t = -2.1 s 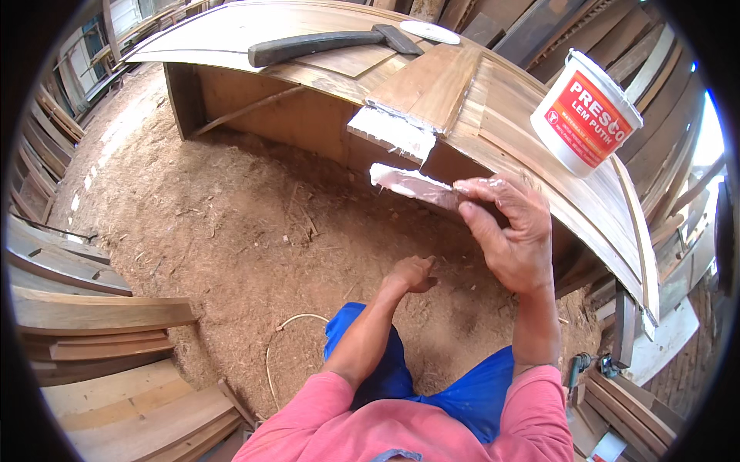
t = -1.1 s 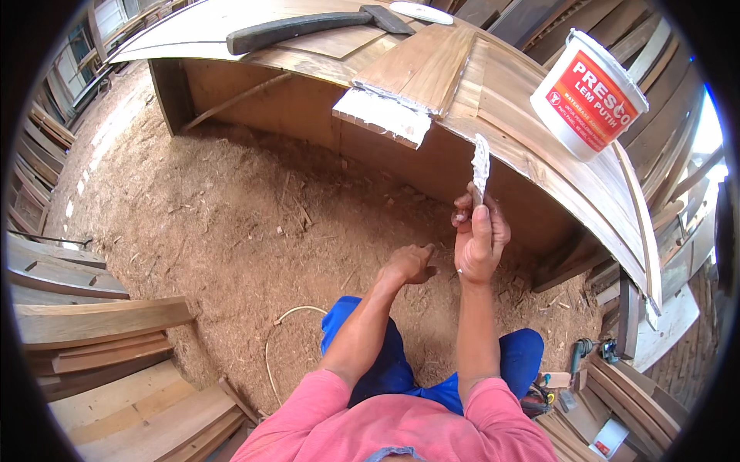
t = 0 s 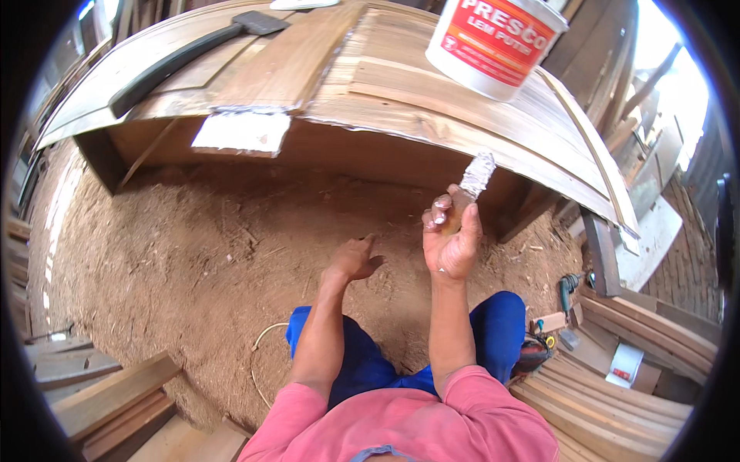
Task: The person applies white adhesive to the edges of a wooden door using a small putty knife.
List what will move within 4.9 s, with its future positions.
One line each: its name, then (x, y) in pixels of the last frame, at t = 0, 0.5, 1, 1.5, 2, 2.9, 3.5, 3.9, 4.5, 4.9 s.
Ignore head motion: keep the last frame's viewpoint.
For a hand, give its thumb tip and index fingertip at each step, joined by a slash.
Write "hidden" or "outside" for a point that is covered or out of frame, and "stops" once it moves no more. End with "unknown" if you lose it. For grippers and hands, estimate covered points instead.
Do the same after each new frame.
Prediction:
small wooden-handled putty knife: (467, 193) (462, 197) (551, 223) (562, 249) (626, 268) (490, 241) (341, 122) (302, 118) outside outside
left hand: (384, 261)/(374, 236) (387, 263)/(377, 241) (390, 266)/(382, 245) (385, 263)/(377, 243) (391, 264)/(384, 247) (410, 262)/(402, 240) (455, 251)/(447, 242) (438, 249)/(432, 231) (393, 245)/(390, 232) (411, 246)/(409, 230)
right hand: (476, 208)/(454, 189) (474, 214)/(450, 199) (552, 237)/(540, 214) (565, 277)/(558, 247) (632, 282)/(631, 271) (498, 257)/(504, 234) (356, 130)/(365, 124) (317, 141)/(325, 134) outside (535, 20)/(536, 21)

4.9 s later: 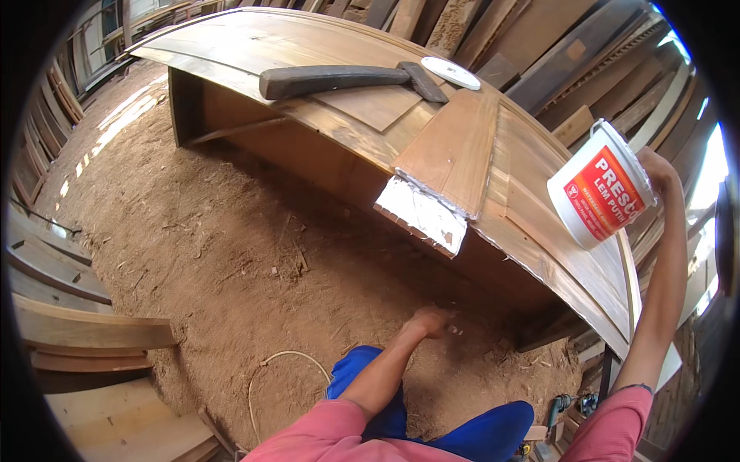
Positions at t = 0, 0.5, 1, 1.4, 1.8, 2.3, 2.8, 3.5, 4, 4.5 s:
small wooden-handled putty knife: (671, 169) (663, 173) (670, 231) (506, 294) (467, 222) (482, 235) (490, 233) (466, 267) (438, 245) (479, 283)
left hand: (453, 330)/(454, 315) (447, 333)/(452, 316) (463, 344)/(460, 328) (486, 362)/(488, 345) (495, 355)/(494, 338) (495, 355)/(496, 336) (492, 353)/(489, 334) (485, 358)/(483, 342) (477, 361)/(475, 346) (474, 364)/(473, 350)
right hand: (627, 173)/(627, 173) (669, 185)/(665, 177) (680, 257)/(675, 233) (512, 313)/(522, 283) (466, 245)/(484, 229) (482, 257)/(496, 241) (479, 277)/(496, 257) (446, 287)/(473, 282) (436, 276)/(443, 258) (476, 308)/(474, 286)

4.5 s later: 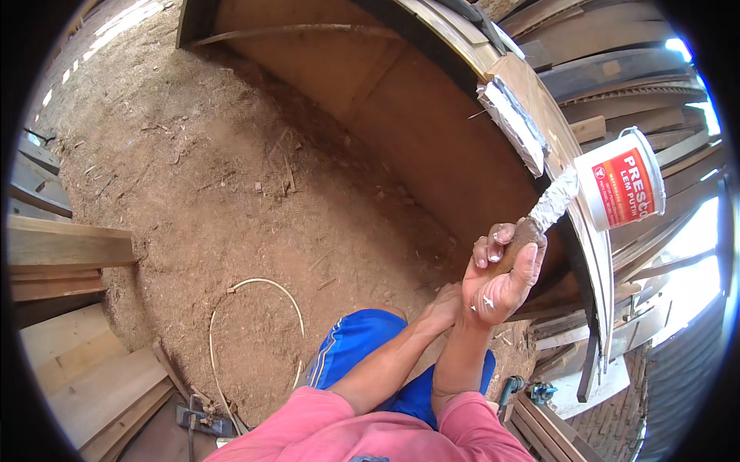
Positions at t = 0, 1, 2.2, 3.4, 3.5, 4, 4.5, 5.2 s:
small wooden-handled putty knife: (535, 222) (552, 175) (535, 169) (521, 152) (533, 155) (534, 192) (558, 207) (562, 206)
left hand: (467, 322)/(465, 308) (490, 320)/(488, 305) (485, 308)/(486, 291) (485, 311)/(491, 297) (488, 313)/(490, 298) stops
right hand: (531, 246)/(527, 225) (555, 208)/(555, 197) (525, 193)/(546, 186) (511, 177)/(532, 167) (528, 184)/(546, 173) (536, 215)/(547, 200) (569, 218)/(559, 215) (559, 232)/(566, 221)

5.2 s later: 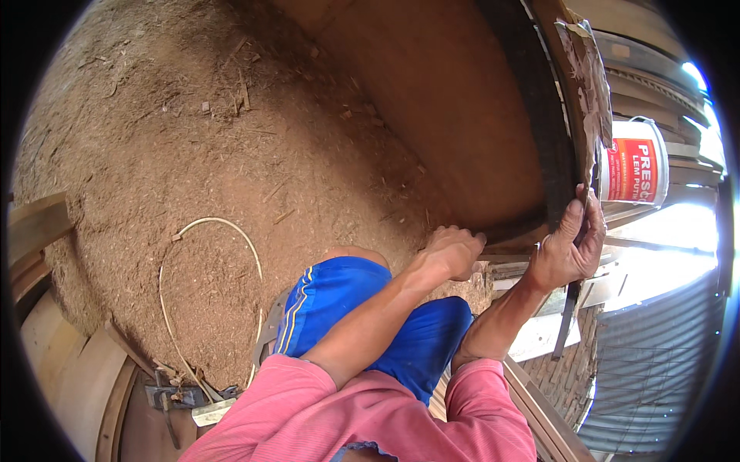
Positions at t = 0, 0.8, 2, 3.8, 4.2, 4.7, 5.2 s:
small wooden-handled putty knife: (589, 176) (554, 91) (611, 95) (561, 188) (567, 170) (578, 181) (587, 192)
left hand: (473, 265)/(471, 244) (467, 258)/(472, 242) (435, 231)/(431, 206) (382, 226)/(377, 195) (395, 225)/(387, 198) (395, 227)/(391, 200) (388, 222)/(390, 201)
right hand: (580, 202)/(589, 192) (540, 118)/(555, 114) (613, 133)/(615, 123) (560, 202)/(559, 196) (563, 187)/(561, 177) (594, 200)/(588, 200) (576, 196)/(564, 197)

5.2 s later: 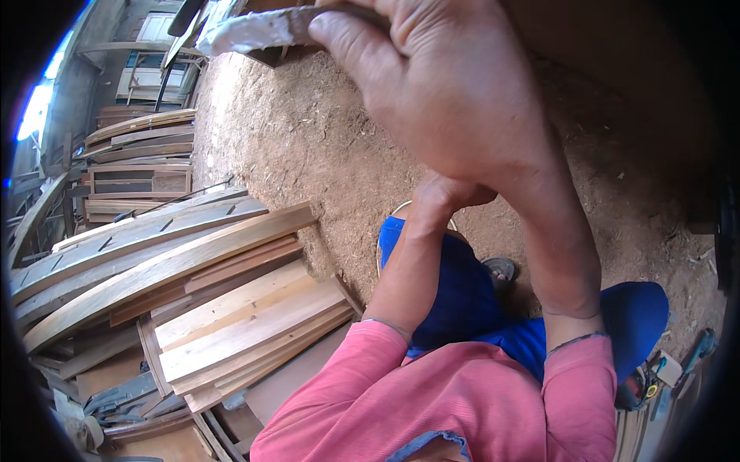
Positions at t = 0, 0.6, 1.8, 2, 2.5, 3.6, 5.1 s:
small wooden-handled putty knife: (301, 25) outside hidden hidden hidden hidden hidden
left hand: (503, 173)/(505, 148) (520, 177)/(521, 148) (510, 248)/(511, 216) (483, 320)/(507, 282) (457, 384)/(478, 277) unknown
right hand: (356, 15)/(371, 36) (406, 10)/(412, 16) unknown

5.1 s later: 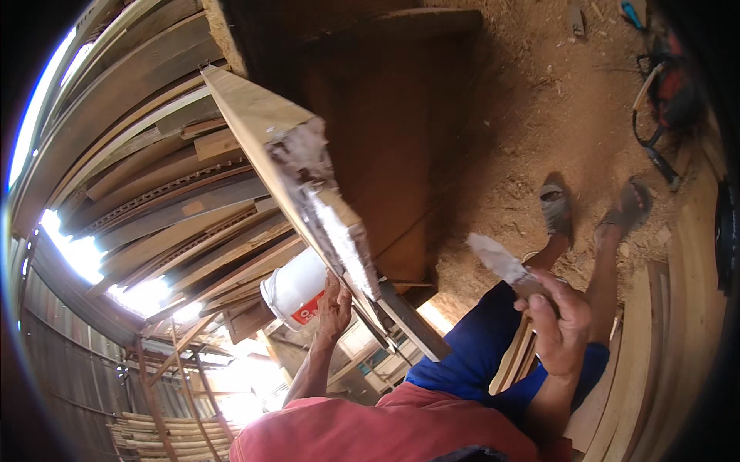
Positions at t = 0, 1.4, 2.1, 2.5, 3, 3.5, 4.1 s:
small wooden-handled putty knife: (520, 277) (264, 253) (248, 240) (252, 278) (255, 336) (287, 338) (297, 312)
white glue bucket with red label: (296, 291) (296, 291) (307, 287) (292, 315) (295, 365) (329, 353) (340, 324)
left hand: (349, 293)/(340, 280) (396, 351)/(398, 330) (505, 359)/(512, 350) (447, 347)/(456, 340) (496, 361)/(506, 357) (486, 374)/(493, 371) (464, 368)/(472, 362)
right hand: (535, 295)/(529, 271) (283, 268)/(291, 260) (260, 250)/(261, 235) (260, 286)/(252, 272) (265, 340)/(264, 337) (299, 340)/(300, 337) (309, 316)/(306, 309)

